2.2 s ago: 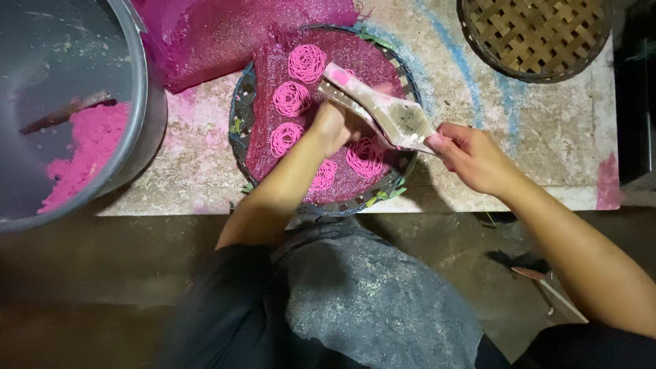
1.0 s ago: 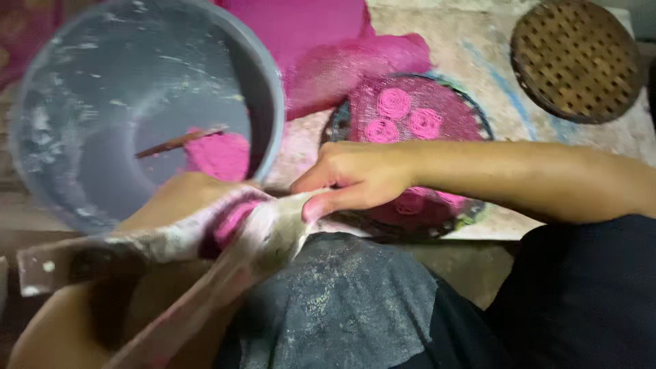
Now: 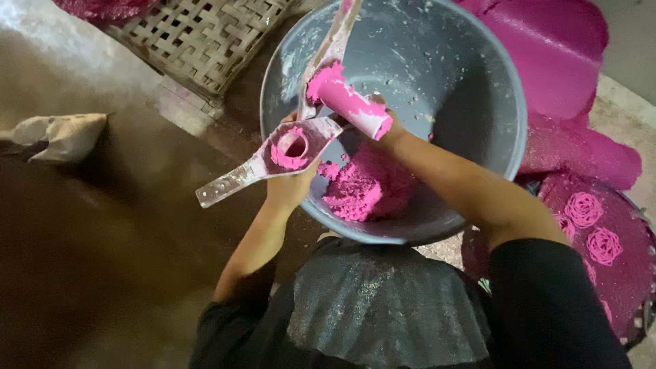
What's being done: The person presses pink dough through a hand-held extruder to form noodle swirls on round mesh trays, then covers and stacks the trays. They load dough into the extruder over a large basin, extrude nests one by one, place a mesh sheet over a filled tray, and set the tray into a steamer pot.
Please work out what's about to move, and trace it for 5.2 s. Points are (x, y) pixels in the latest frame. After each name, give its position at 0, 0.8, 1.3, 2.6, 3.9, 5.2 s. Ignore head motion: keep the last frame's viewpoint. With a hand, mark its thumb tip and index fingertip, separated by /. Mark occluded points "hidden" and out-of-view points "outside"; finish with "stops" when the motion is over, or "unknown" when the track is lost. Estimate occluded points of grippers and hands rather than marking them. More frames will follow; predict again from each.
hand-held metal dough extruder: (313, 123) (311, 130) (347, 140) (310, 73) (347, 128) (319, 88)
narrow dough spatula: hidden (383, 180) (418, 163) (358, 145) (382, 135) (378, 107)
left hand: (322, 150)/(306, 126) (328, 152)/(311, 129) (345, 148)/(338, 116) (317, 102)/(293, 57) (348, 160)/(347, 116) (329, 117)/(317, 92)
right hand: (344, 126)/(343, 120) (404, 199)/(403, 197) (451, 168)/(437, 169) (385, 158)/(373, 136) (430, 138)/(410, 129) (399, 144)/(388, 123)

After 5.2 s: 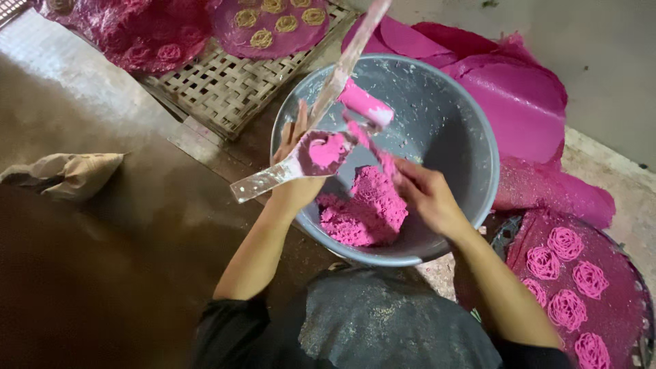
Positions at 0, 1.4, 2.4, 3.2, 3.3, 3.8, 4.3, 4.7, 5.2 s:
hand-held metal dough extruder: (326, 133) (376, 190) outside outside outside (628, 352) (635, 348) (639, 344) (645, 342)
narrow dough spatula: (374, 150) hidden (408, 229) stops
dark round woven tray with pink mesh lining: (574, 292) (574, 292) (545, 294) (576, 309) stops
left hand: (333, 157)/(324, 137) (373, 220)/(383, 186) (463, 321)/(445, 281) (622, 307)/outside (624, 307)/outside (558, 256)/(580, 260) (561, 245)/(580, 256) (572, 245)/(594, 251) (537, 305)/(531, 286)
right hand: (393, 180)/(383, 164) (403, 225)/(419, 150) outside outside outside outside outside outside outside

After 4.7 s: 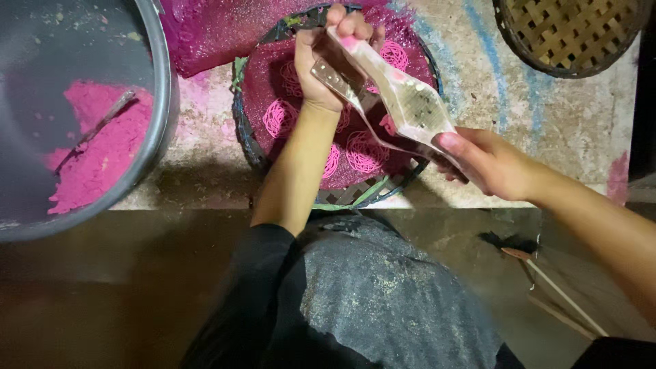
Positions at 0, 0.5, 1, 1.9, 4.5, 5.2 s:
hand-held metal dough extruder: (405, 108) (429, 98) (469, 121) (454, 106) (544, 169) (545, 170)
round pink mesh sheet: hidden hidden hidden hidden outside (382, 85)
left hand: (309, 31)/(335, 24) (339, 119)/(340, 100) (371, 9)/(417, 24) (366, 13)/(391, 30) outside (423, 152)/(427, 146)
right hand: (446, 137)/(436, 158) (470, 141)/(441, 146) (517, 145)/(478, 172) (491, 131)/(484, 162) (524, 209)/(511, 176) (530, 213)/(510, 178)

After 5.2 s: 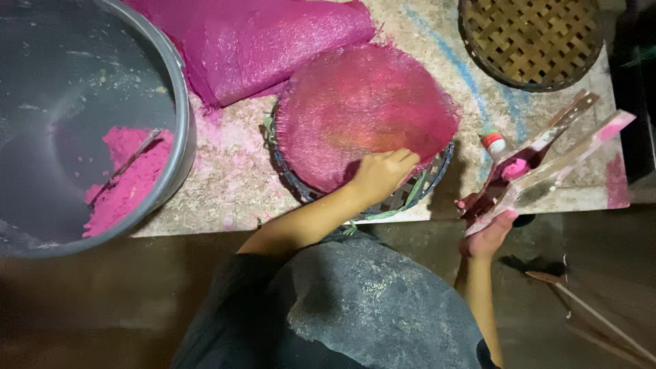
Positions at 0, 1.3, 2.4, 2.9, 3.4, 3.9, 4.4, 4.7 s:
hand-held metal dough extruder: (525, 176) (527, 169) (359, 129) (359, 121) (364, 112) (389, 102) (316, 94) (332, 87)
round pink mesh sheet: (367, 115) (363, 130) (358, 123) stops
left hand: (409, 169)/(412, 163) (298, 82)/(289, 73) (265, 78)/(291, 92) (265, 67)/(293, 78) (325, 126)/(328, 137) (311, 118)/(304, 94) (218, 47)/(247, 63) (240, 53)/(265, 68)
right hand: (517, 217)/(496, 188) (513, 217)/(486, 189) (391, 142)/(398, 148) (389, 136)/(397, 141) (395, 136)/(395, 138) (415, 132)/(401, 141) (349, 104)/(365, 124) (358, 94)/(380, 113)

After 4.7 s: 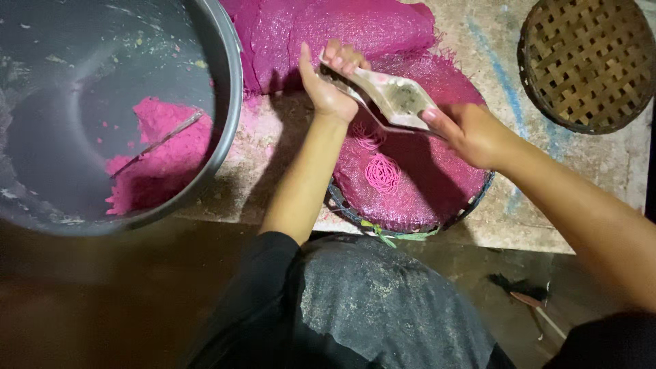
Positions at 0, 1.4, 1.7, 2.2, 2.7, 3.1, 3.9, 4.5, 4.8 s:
hand-held metal dough extruder: (395, 98) (334, 86) (273, 247) (85, 140) (22, 109) outside (1, 125) outside (43, 89)
narrow dough spatula: (158, 144) (158, 144) (158, 144) (158, 144) (161, 120) (181, 146) (52, 131) outside outside
left hand: (301, 43)/(326, 65) (337, 128)/(335, 89) (288, 251)/(304, 218) (49, 170)/(72, 162) (47, 141)/(33, 125) (22, 127)/outside (19, 142)/outside (20, 136)/outside (47, 121)/(37, 84)
right hand: (424, 113)/(437, 133) (389, 139)/(391, 112) (342, 241)/(330, 166) (184, 92)/(156, 72) (192, 107)/(184, 94) (228, 159)/(201, 138) (105, 121)/(114, 113) outside (2, 117)/outside

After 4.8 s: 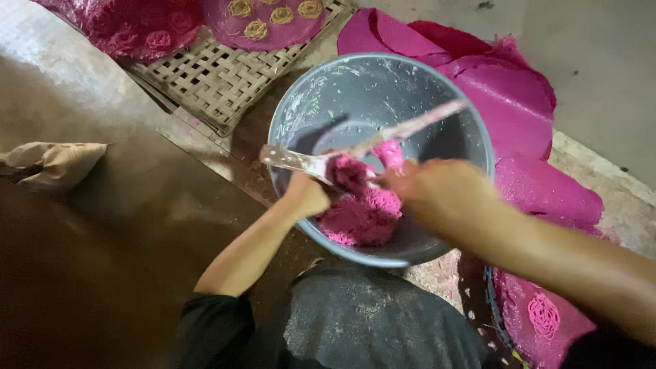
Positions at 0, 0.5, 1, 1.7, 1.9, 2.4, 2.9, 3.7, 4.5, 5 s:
hand-held metal dough extruder: (354, 156) (344, 139) (328, 117) (366, 169) (346, 153) (350, 150) (315, 104) (379, 227) (627, 330) outside
narrow dough spatula: (377, 180) (393, 172) (377, 153) (416, 185) (394, 168) (387, 176) (368, 187) hidden (399, 212) (399, 212)
left hand: (340, 172)/(352, 151) (344, 162)/(346, 139) (334, 146)/(321, 105) (361, 189)/(369, 155) (349, 179)/(353, 147) (340, 172)/(348, 149) (325, 131)/(307, 108) (368, 251)/(389, 208) (529, 289)/(537, 252) (504, 243)/(508, 231)
right hand: (409, 188)/(400, 175) (446, 199)/(415, 175) (394, 188)/(389, 163) (395, 192)/(392, 185) (457, 182)/(448, 166) (438, 205)/(419, 183) (391, 213)/(386, 192) (415, 252)/(411, 233) outside/(598, 337) outside

